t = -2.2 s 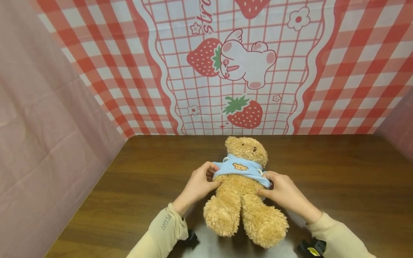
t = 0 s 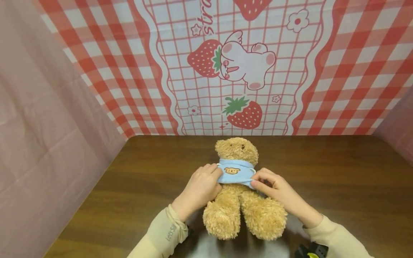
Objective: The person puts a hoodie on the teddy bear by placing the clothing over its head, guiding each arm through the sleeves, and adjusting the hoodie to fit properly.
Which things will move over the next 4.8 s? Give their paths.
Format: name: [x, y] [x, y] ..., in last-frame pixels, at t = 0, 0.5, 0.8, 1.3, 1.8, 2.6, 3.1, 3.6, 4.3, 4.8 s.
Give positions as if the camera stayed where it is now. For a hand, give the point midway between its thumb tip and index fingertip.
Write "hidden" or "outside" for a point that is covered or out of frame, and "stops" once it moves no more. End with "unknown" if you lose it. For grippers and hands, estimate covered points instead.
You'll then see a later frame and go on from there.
tan teddy bear: [239, 188] [240, 190] [241, 184] [244, 179] [241, 184] [244, 185] [245, 183] [246, 184] [246, 181] [250, 180]
light blue hoodie: [236, 173] [238, 175] [237, 170] [241, 161] [236, 167] [238, 169] [239, 166] [242, 169] [247, 167] [248, 167]
left hand: [221, 180] [216, 180] [220, 179] [227, 174] [224, 178] [223, 179] [224, 178] [224, 180] [234, 189] [225, 173]
right hand: [254, 183] [258, 189] [260, 183] [261, 178] [259, 181] [259, 187] [266, 179] [263, 177] [265, 170] [268, 171]

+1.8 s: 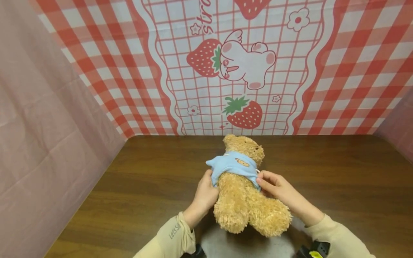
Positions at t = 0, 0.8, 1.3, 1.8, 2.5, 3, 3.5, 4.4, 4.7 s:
tan teddy bear: [241, 185] [244, 186] [245, 183] [246, 185] [247, 182] [250, 180] [251, 183] [254, 185] [254, 187]
light blue hoodie: [236, 167] [238, 169] [239, 167] [242, 169] [247, 167] [248, 167] [250, 171] [254, 174] [254, 176]
left hand: [224, 179] [223, 180] [223, 178] [224, 181] [233, 190] [225, 174] [219, 172] [229, 179] [229, 182]
right hand: [260, 182] [259, 187] [266, 180] [263, 177] [265, 171] [269, 171] [249, 181] [241, 192] [238, 196]

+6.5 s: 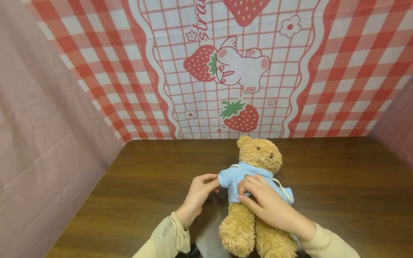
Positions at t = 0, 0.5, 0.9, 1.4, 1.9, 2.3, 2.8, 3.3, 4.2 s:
tan teddy bear: [254, 196] [256, 199] [256, 199] [255, 199] [252, 197] [251, 199] [246, 198] [240, 195] [237, 194]
light blue hoodie: [252, 183] [254, 187] [250, 190] [249, 189] [247, 186] [245, 188] [242, 187] [237, 183] [237, 180]
left hand: [226, 178] [230, 184] [229, 185] [230, 184] [222, 179] [229, 178] [216, 175] [227, 171] [218, 176]
right hand: [243, 196] [240, 207] [241, 184] [246, 174] [253, 172] [245, 177] [250, 174] [243, 177] [258, 179]

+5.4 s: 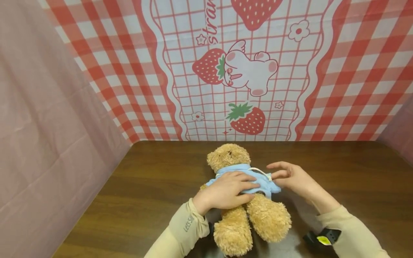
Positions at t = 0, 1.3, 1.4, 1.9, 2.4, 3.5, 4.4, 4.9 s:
tan teddy bear: [240, 196] [237, 195] [236, 195] [238, 197] [241, 199] [243, 199] [246, 197] [250, 191]
left hand: [261, 189] [257, 183] [254, 185] [253, 185] [262, 184] [264, 191] [229, 184] [235, 173]
right hand: [272, 172] [266, 178] [268, 174] [274, 171] [270, 177] [280, 168] [257, 194] unknown

